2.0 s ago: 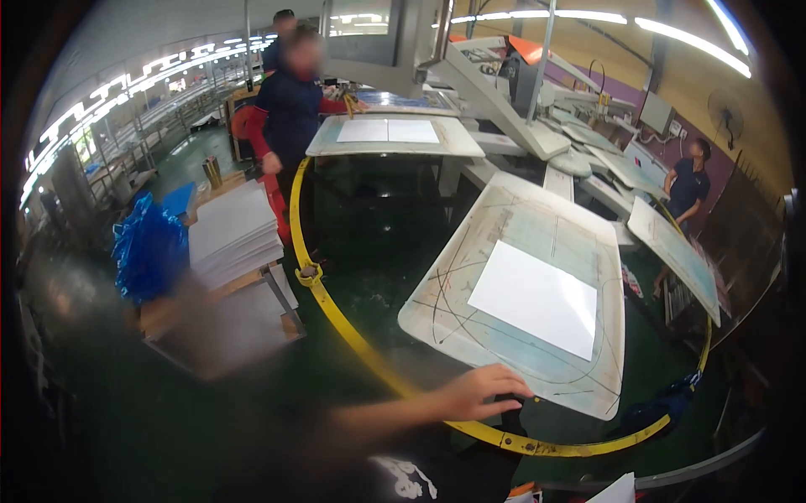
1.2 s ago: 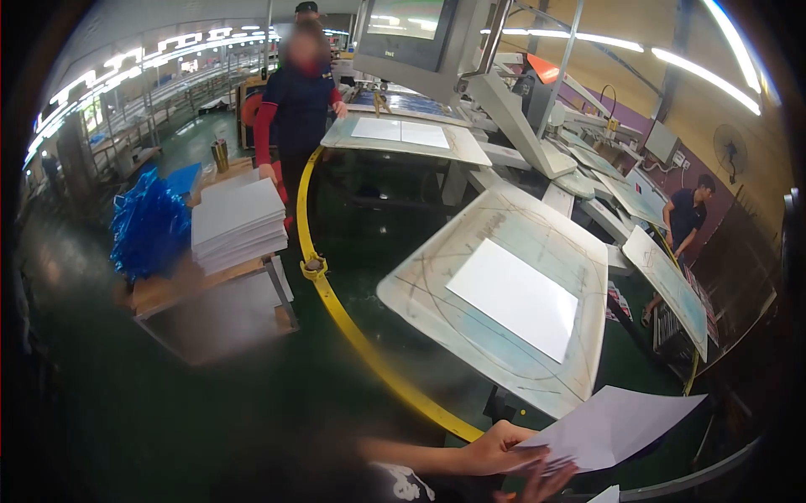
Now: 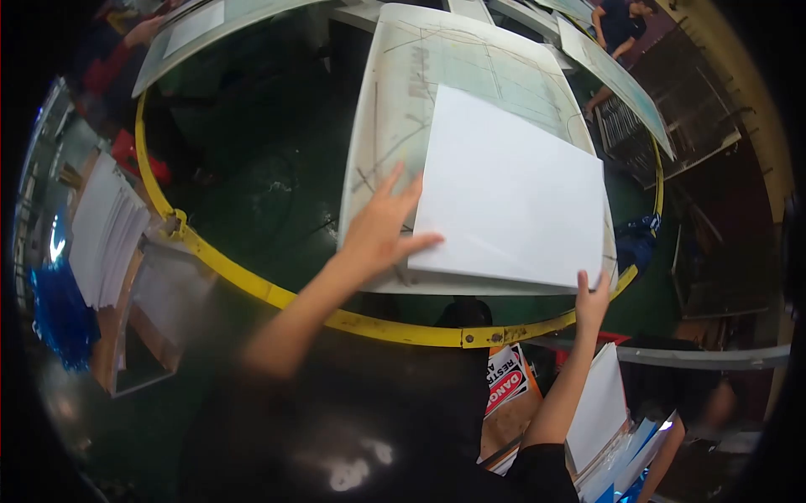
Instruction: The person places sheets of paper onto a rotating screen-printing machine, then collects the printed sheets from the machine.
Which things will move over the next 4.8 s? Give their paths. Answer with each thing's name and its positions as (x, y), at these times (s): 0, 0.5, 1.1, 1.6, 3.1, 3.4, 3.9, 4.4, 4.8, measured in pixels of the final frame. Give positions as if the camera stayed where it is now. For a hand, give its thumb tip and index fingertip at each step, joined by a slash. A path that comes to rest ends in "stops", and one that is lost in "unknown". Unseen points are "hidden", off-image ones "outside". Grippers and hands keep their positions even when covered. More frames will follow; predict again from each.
glossy white sheet: (510, 195) (460, 138) (450, 148) (449, 149) (480, 158) stops
glossy white sheet: hidden hidden hidden hidden (611, 395) (613, 406) (661, 433) (634, 321) (582, 315)
left hand: (437, 242)/(425, 179) (387, 167)/(371, 119) (381, 174)/(366, 128) (383, 172)/(366, 128) (416, 340)/(430, 337) (451, 366)/(471, 367) (544, 450)/(562, 425) (531, 409)/(536, 405) (432, 328)/(440, 306)
right hand: (574, 271)/(595, 267) (525, 198)/(570, 197) (519, 203)/(560, 199) (515, 206)/(556, 200) (553, 427)/(568, 392) (560, 427)/(579, 391) (608, 472)/(624, 460) (507, 413)/(581, 420) (557, 399)/(644, 393)

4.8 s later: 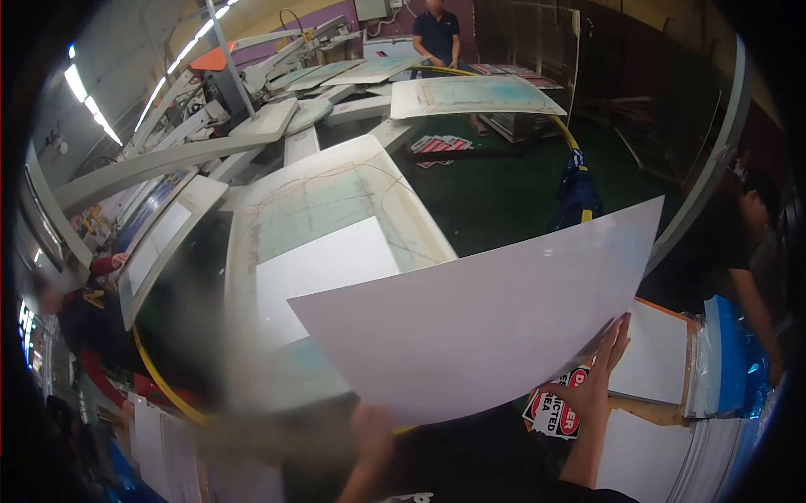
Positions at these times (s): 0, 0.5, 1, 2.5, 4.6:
glossy white sheet: (485, 321) (427, 309) (362, 284) (319, 285) (285, 315)
left hand: (377, 404)/(376, 387) (360, 381)/(348, 366) (361, 375)/(336, 336) (311, 336)/(293, 308) unknown
right hand: (534, 392)/(616, 321) (524, 376)/(569, 310) (499, 330)/(532, 265) (412, 291)/(427, 242) unknown

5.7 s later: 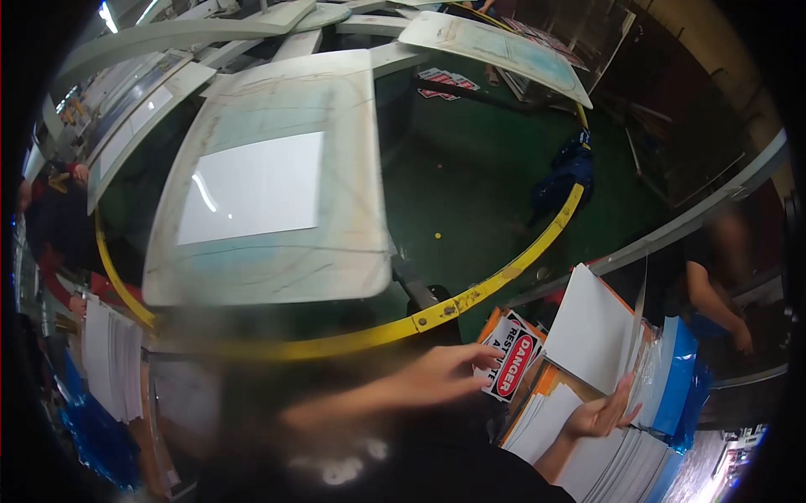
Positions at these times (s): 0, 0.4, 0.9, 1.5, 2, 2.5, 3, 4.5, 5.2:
glossy white sheet: (639, 321) (508, 224) (376, 192) (296, 164) (284, 171) (286, 167) (294, 169) (269, 216) (269, 216)
left hand: (487, 386)/(499, 354) (509, 374)/(528, 353) (351, 257)/(332, 221) (275, 222)/(255, 183) (275, 225)/(258, 187) (274, 222)/(257, 190) (275, 223)/(257, 190) (371, 377)/(377, 359) (378, 387)/(392, 347)
right hand: (615, 398)/(624, 378) (472, 402)/(537, 373) (549, 281)/(590, 255) (398, 187)/(439, 154) (397, 187)/(434, 157) (396, 187)/(430, 154) (398, 195)/(430, 168) (510, 376)/(527, 334) (430, 382)/(475, 337)

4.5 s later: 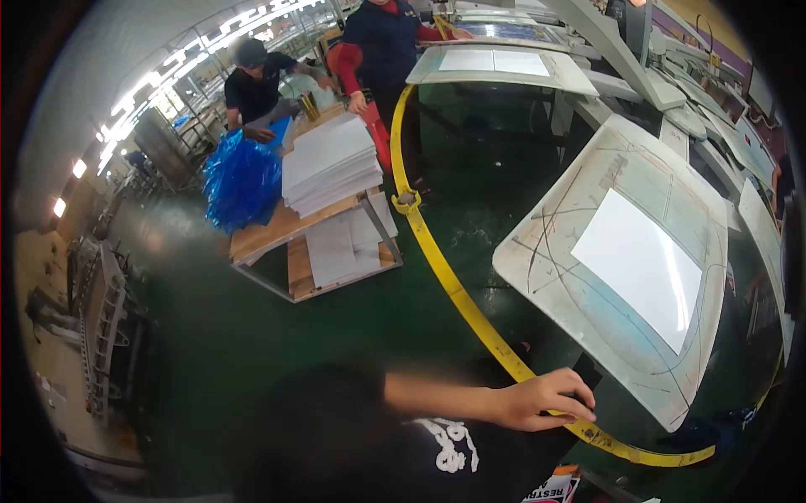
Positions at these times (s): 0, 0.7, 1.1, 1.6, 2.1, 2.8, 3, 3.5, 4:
glossy white sheet: hidden (652, 439) (629, 397) (632, 364) (651, 310) (644, 252) (640, 254) (635, 256) (632, 258)
left hand: (568, 425)/(590, 420) (588, 438)/(616, 424) (559, 375)/(565, 369) (570, 331)/(566, 314) (586, 308)/(600, 264) (586, 252)/(594, 214) stops
right hand: outside/(611, 500) (567, 464)/(630, 467) (623, 485)/(632, 482) (621, 452)/(651, 461) (661, 391)/(696, 391) (669, 316)/(703, 318) (666, 321)/(700, 323) (664, 322)/(693, 321) (661, 325)/(687, 325)

